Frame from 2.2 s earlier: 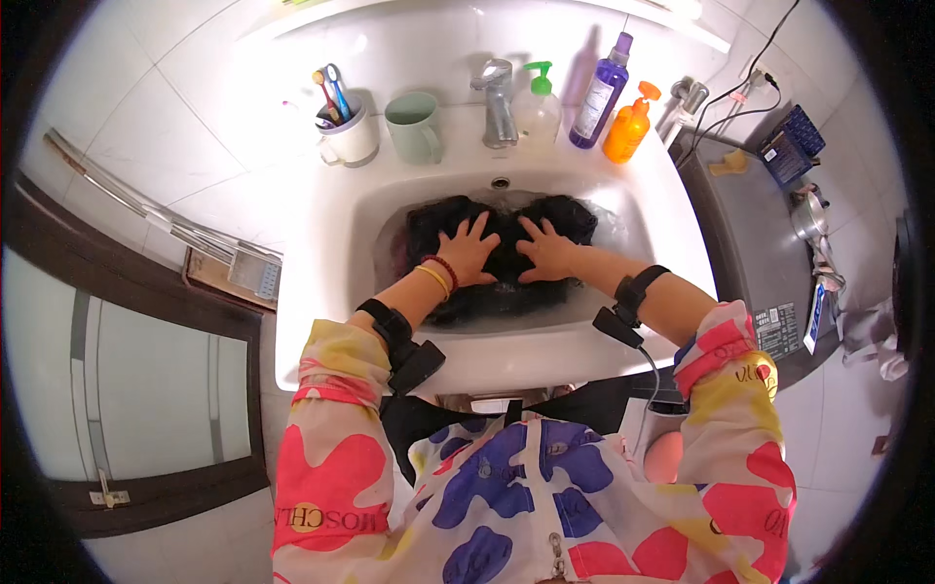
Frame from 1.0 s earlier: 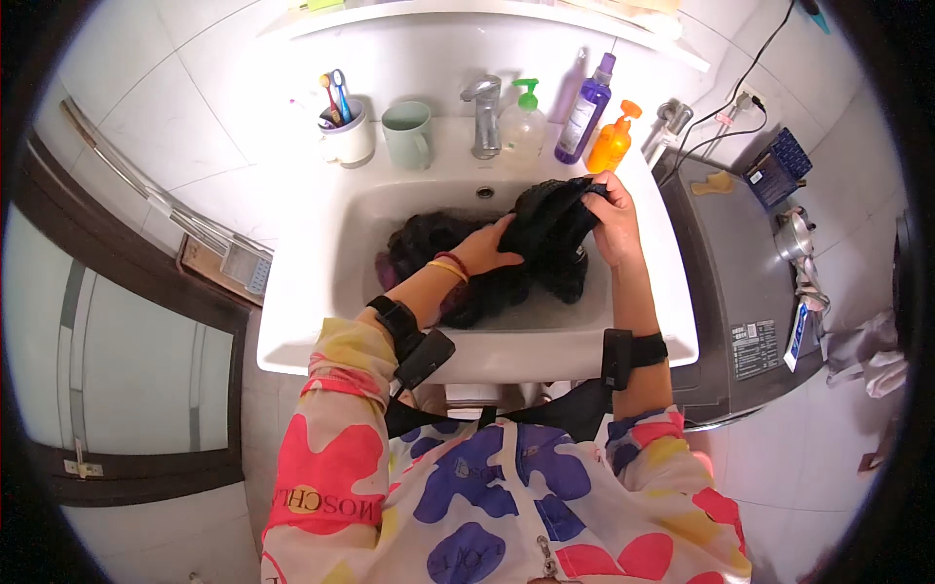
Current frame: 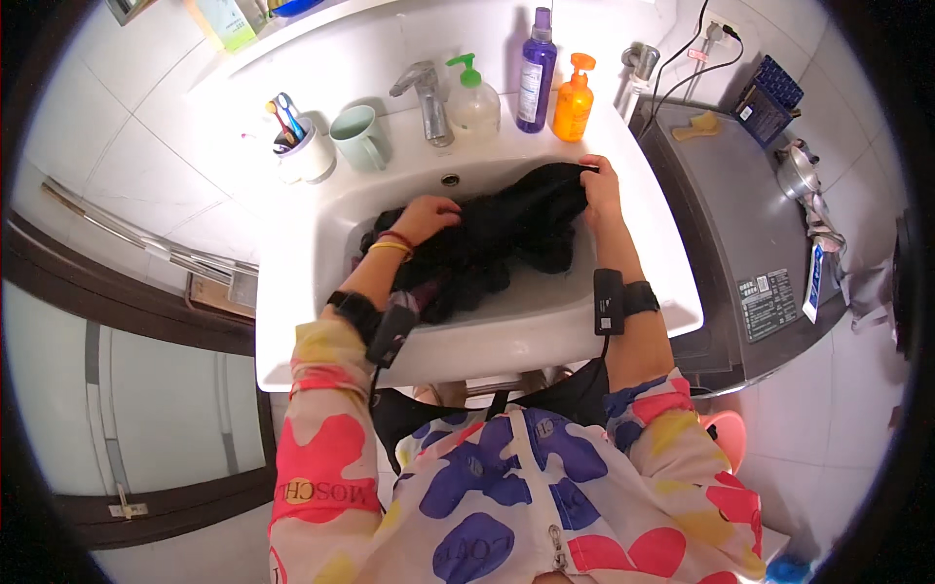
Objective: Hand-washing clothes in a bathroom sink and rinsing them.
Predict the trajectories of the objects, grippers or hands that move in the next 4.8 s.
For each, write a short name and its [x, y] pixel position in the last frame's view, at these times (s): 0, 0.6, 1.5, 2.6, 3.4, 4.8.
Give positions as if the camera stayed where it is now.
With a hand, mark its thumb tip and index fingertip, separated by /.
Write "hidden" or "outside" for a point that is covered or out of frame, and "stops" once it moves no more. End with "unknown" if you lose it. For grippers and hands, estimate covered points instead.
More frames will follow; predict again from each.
black garment: [489, 234] [477, 241] [438, 237] [459, 234] [452, 237] [481, 237]
left hand: [453, 223]/[454, 213] [504, 247]/[490, 231] [544, 184]/[531, 181] [527, 232]/[493, 179] [581, 202]/[564, 189] [483, 162]/[476, 156]
right hand: [581, 178]/[580, 160] [579, 171]/[572, 150] [534, 183]/[518, 189] [538, 157]/[536, 152] [543, 179]/[535, 167] [519, 174]/[510, 163]

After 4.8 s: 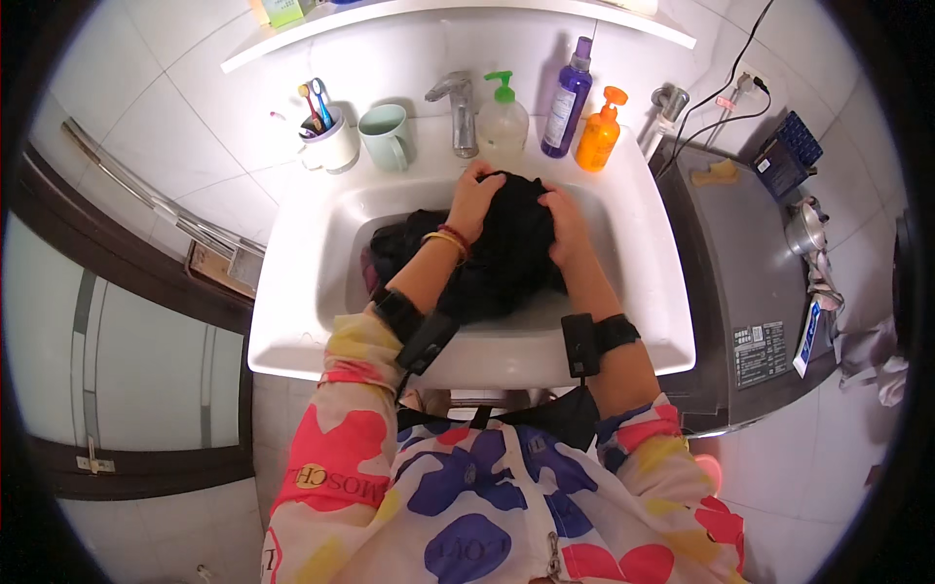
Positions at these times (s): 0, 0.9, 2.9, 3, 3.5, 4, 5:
black garment: [497, 251] [481, 275] [491, 283] [480, 290] [480, 268] [502, 277] [485, 272]
left hand: [512, 179]/[505, 171] [520, 211]/[514, 172] [517, 241]/[512, 216] [526, 257]/[522, 227] [462, 228]/[461, 202] [476, 251]/[484, 236] [465, 231]/[488, 228]
right hand: [544, 197]/[536, 185] [584, 169]/[529, 166] [527, 200]/[496, 215] [534, 193]/[501, 206] [523, 218]/[521, 218] [514, 251]/[519, 257] [504, 207]/[491, 214]

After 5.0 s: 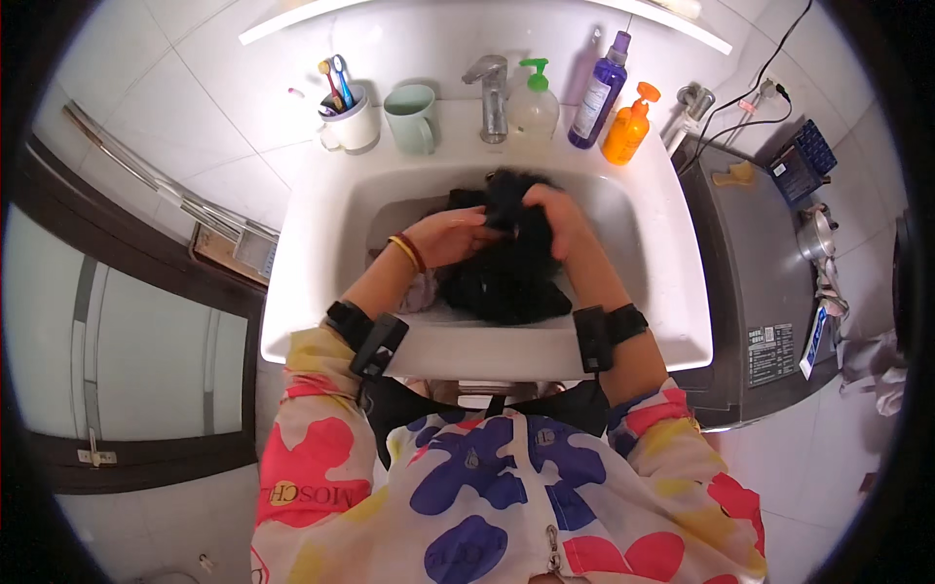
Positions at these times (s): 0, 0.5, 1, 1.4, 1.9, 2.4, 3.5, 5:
black garment: [505, 263] [500, 268] [525, 269] [502, 259] [492, 249] [523, 253] [522, 268] [525, 264]
left hand: [486, 221]/[508, 217] [514, 186]/[500, 167] [537, 183]/[520, 186] [465, 230]/[449, 218] [587, 253]/[568, 244] [506, 231]/[511, 231] [536, 197]/[524, 201] [518, 214]/[509, 196]
right hand: [526, 197]/[512, 203] [538, 198]/[523, 211] [551, 201]/[543, 197] [544, 194]/[538, 223] [558, 217]/[549, 193] [544, 178]/[537, 178] [541, 207]/[542, 205] [561, 208]/[574, 203]

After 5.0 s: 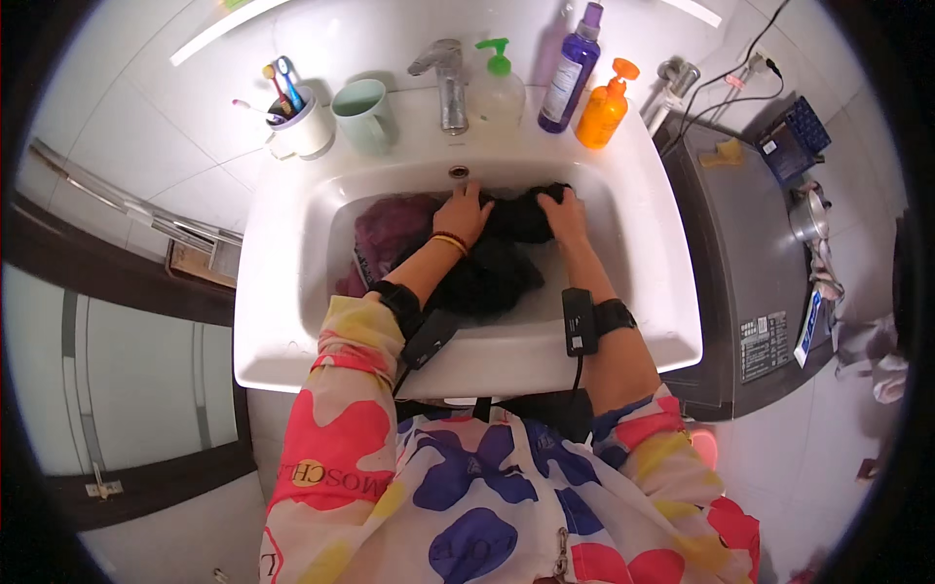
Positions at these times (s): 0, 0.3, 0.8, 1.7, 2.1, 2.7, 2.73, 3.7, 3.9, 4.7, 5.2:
black garment: [494, 260] [483, 270] [496, 275] [461, 247] [457, 246] [417, 209] [414, 208] [426, 227] [420, 209] [457, 260] [399, 154]
left hand: [482, 207]/[472, 189] [484, 227]/[484, 215] [529, 194]/[519, 199] [445, 193]/[433, 152] [427, 179]/[443, 172] [394, 119]/[393, 126] [389, 114]/[386, 124] [388, 161]/[409, 164] [370, 177]/[390, 180] [444, 209]/[435, 206] [356, 210]/[399, 225]
right hand: [528, 198]/[543, 190] [508, 218]/[530, 209] [534, 191]/[516, 192] [487, 175]/[475, 152] [494, 161]/[497, 144] [484, 206]/[472, 240] [478, 216]/[468, 253] [491, 194]/[458, 192] [437, 139]/[408, 167] [479, 273]/[464, 240] [446, 89]/[417, 78]

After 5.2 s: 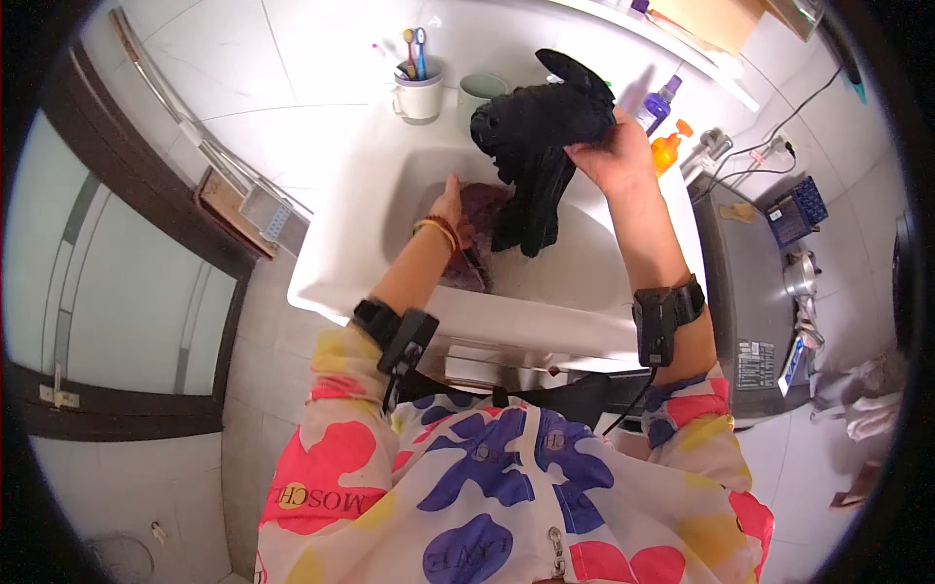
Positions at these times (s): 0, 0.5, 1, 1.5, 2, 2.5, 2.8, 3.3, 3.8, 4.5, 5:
black garment: [541, 134] [521, 203] [532, 187] [507, 191] [506, 166] [529, 181] [531, 189] [546, 232] [564, 238] [517, 285] [531, 279]
left hand: [455, 177]/[480, 204] [487, 164]/[502, 149] [522, 178]/[533, 180] [475, 145]/[496, 145] [461, 133]/[487, 124] [522, 169]/[533, 168] [523, 187]/[526, 179] [535, 190]/[516, 188] [509, 181]/[521, 174] [517, 209]/[525, 188] [531, 214]/[508, 192]
right hand: [592, 102]/[573, 87] [572, 216]/[556, 191] [554, 270]/[552, 263] [554, 225]/[554, 199] [565, 194]/[529, 181] [532, 259]/[521, 248] [519, 261]/[509, 244] [577, 184]/[552, 178] [574, 196]/[538, 199] [510, 238]/[498, 221] [559, 258]/[541, 221]

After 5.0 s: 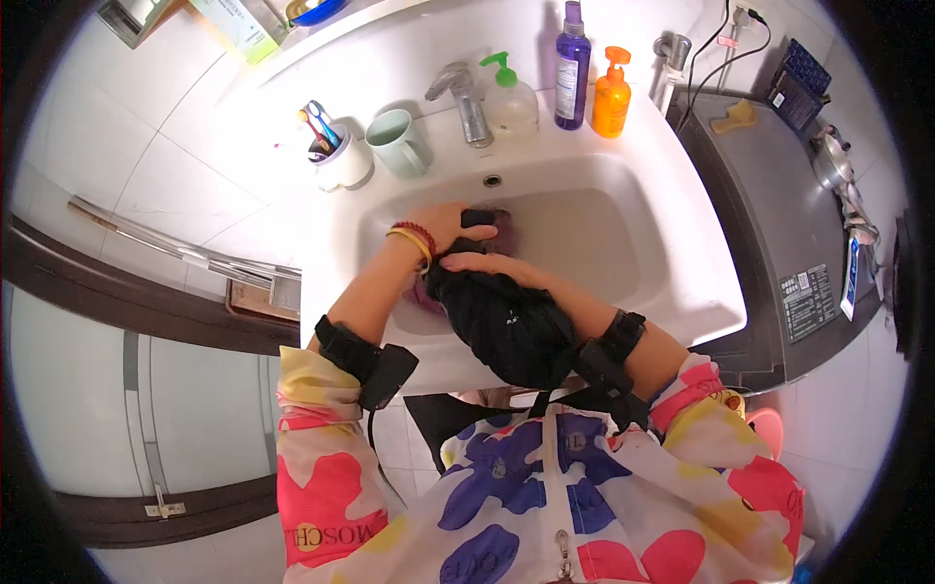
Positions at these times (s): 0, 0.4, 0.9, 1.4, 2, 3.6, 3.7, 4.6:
black garment: [501, 311] [511, 296] [508, 326] [497, 308] [870, 395] hidden hidden hidden
purple garment: [460, 255] [460, 255] [460, 255] [460, 255] [470, 262] [502, 258] [507, 250] [489, 237]
left hand: [491, 234]/[467, 216] [425, 172]/[494, 171] [469, 232]/[463, 228] [421, 189]/[442, 181] [459, 225]/[459, 221] [515, 244]/[511, 225] [525, 240]/[521, 222] [495, 240]/[484, 223]
right hand: [498, 298]/[465, 267] [482, 253]/[450, 262] [453, 285]/[445, 276] [447, 265]/[437, 232] unknown

